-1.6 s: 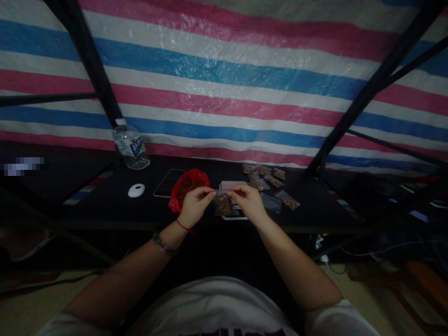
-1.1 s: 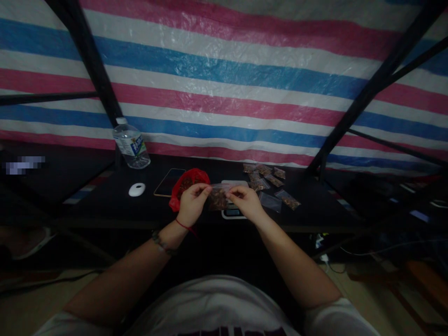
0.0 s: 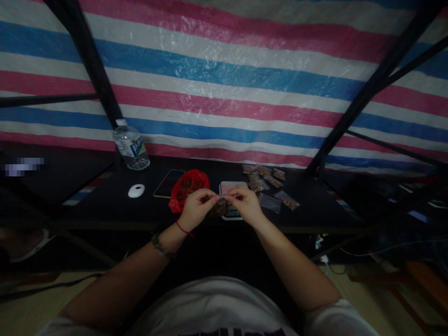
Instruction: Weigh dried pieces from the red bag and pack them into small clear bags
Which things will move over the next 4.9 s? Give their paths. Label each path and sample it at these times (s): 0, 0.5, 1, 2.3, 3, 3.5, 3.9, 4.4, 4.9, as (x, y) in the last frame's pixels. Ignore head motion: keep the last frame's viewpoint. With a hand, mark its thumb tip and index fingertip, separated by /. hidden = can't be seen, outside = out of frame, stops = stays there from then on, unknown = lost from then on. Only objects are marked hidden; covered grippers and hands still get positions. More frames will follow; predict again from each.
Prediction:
small clear bag filled with dried pieces: (220, 206) (221, 208) (224, 202) (259, 173) stops
left hand: (220, 198)/(217, 199) (221, 201)/(222, 203) (215, 196)/(212, 198) (181, 184)/(176, 180) (177, 191)/(176, 194) (174, 180)/(177, 183) (174, 181)/(175, 182) (186, 204)/(190, 206) (194, 216)/(189, 211)
right hand: (225, 197)/(226, 199) (223, 199)/(222, 202) (231, 191)/(232, 196) (266, 169)/(266, 172) (202, 177)/(203, 174) (204, 168)/(198, 167) (205, 172)/(200, 169) (199, 193)/(194, 194) (195, 207)/(191, 197)

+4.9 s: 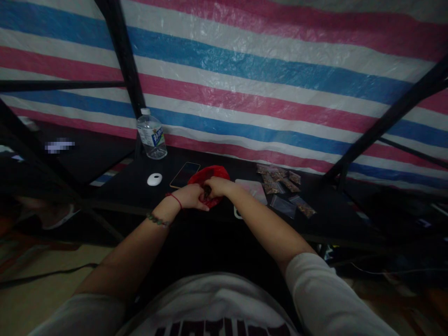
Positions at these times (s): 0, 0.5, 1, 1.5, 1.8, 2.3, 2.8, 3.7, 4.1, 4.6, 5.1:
right hand: (209, 201)/(205, 191) (206, 197)/(203, 194) (211, 188)/(206, 187) (207, 195)/(201, 189) (205, 196)/(201, 192) (211, 191)/(205, 191) (218, 186)/(213, 186) (255, 182)/(249, 180) (217, 178)/(211, 177) (210, 185)/(203, 180) (213, 183)/(205, 182)

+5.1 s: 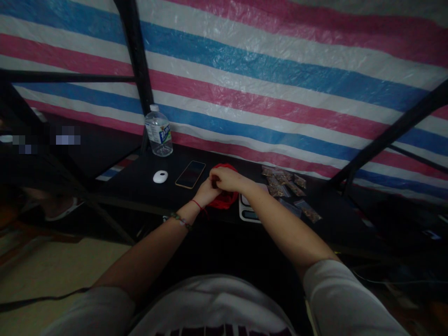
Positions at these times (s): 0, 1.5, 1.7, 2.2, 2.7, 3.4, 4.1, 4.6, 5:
left hand: (225, 189)/(222, 178) (228, 176)/(226, 185) (226, 171)/(226, 184) (215, 188)/(213, 190) (209, 191)/(206, 189) (206, 199)/(208, 194) (206, 199)/(209, 194) (212, 196)/(216, 184) (216, 197)/(214, 187)
right hand: (219, 183)/(211, 182) (232, 187)/(227, 188) (226, 192)/(223, 189) (216, 196)/(213, 192) (216, 197)/(213, 195) (217, 194)/(212, 195) (223, 196)/(218, 194) (221, 197)/(216, 195) (222, 188)/(216, 187)

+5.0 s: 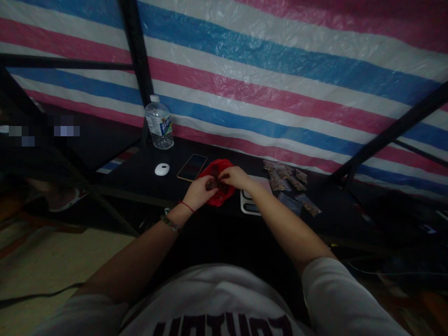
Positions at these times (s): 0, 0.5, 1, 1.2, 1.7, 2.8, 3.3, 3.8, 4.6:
handful of brown dried pieces: (211, 184) (211, 183) (207, 179) (201, 176) (202, 180) (204, 183) (207, 180) stops
left hand: (218, 190)/(216, 180) (218, 189)/(217, 180) (212, 184)/(211, 173) (205, 181)/(206, 171) (205, 185)/(206, 178) (208, 189)/(209, 183) (214, 185)/(212, 177) stops
right hand: (224, 181)/(217, 180) (212, 183)/(209, 180) (221, 169)/(217, 170) (227, 180)/(221, 179) (215, 175)/(211, 175) (213, 178)/(210, 177) (208, 175)/(206, 173) (206, 172)/(202, 171) (224, 182)/(218, 182)

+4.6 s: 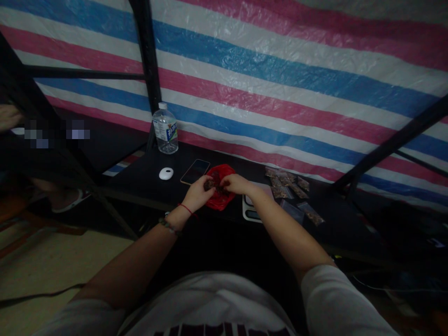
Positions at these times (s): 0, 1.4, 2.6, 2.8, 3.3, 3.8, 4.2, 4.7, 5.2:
handful of brown dried pieces: (209, 184) (209, 187) (212, 187) (213, 187) (212, 187) (213, 188) (219, 183) (259, 183) (264, 191)
left hand: (215, 189)/(214, 180) (215, 192)/(214, 184) (218, 192)/(218, 184) (218, 192)/(218, 184) (218, 191)/(218, 185) (219, 192)/(219, 184) (226, 188)/(223, 179) (261, 191)/(263, 180) (266, 190)/(261, 176)
right hand: (226, 188)/(221, 187) (228, 193)/(223, 191) (216, 186)/(210, 185) (216, 187)/(210, 185) (219, 185)/(210, 186) (218, 185)/(211, 186) (247, 179)/(239, 178) (295, 201)/(292, 198) unknown

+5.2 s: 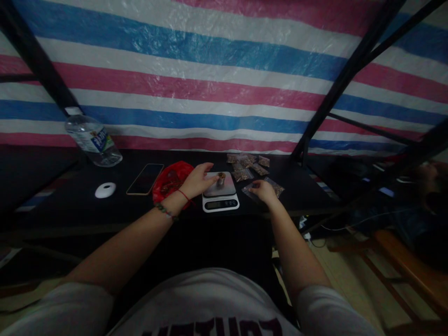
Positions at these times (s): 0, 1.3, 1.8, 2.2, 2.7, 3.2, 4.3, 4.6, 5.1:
small clear zip bag: hidden (161, 214) (170, 212) (179, 210) (186, 218) (184, 215) (168, 195) stops
handful of brown dried pieces: (221, 179) (221, 179) (221, 179) (221, 179) (221, 179) (221, 179) (225, 178) (211, 177) (188, 189)
left hand: (218, 179)/(214, 166) (147, 225)/(189, 201) (165, 226)/(194, 202) (195, 222)/(190, 196) (200, 229)/(198, 200) (190, 224)/(196, 198) (182, 200)/(176, 183) (185, 202)/(178, 184) (185, 205)/(180, 186)

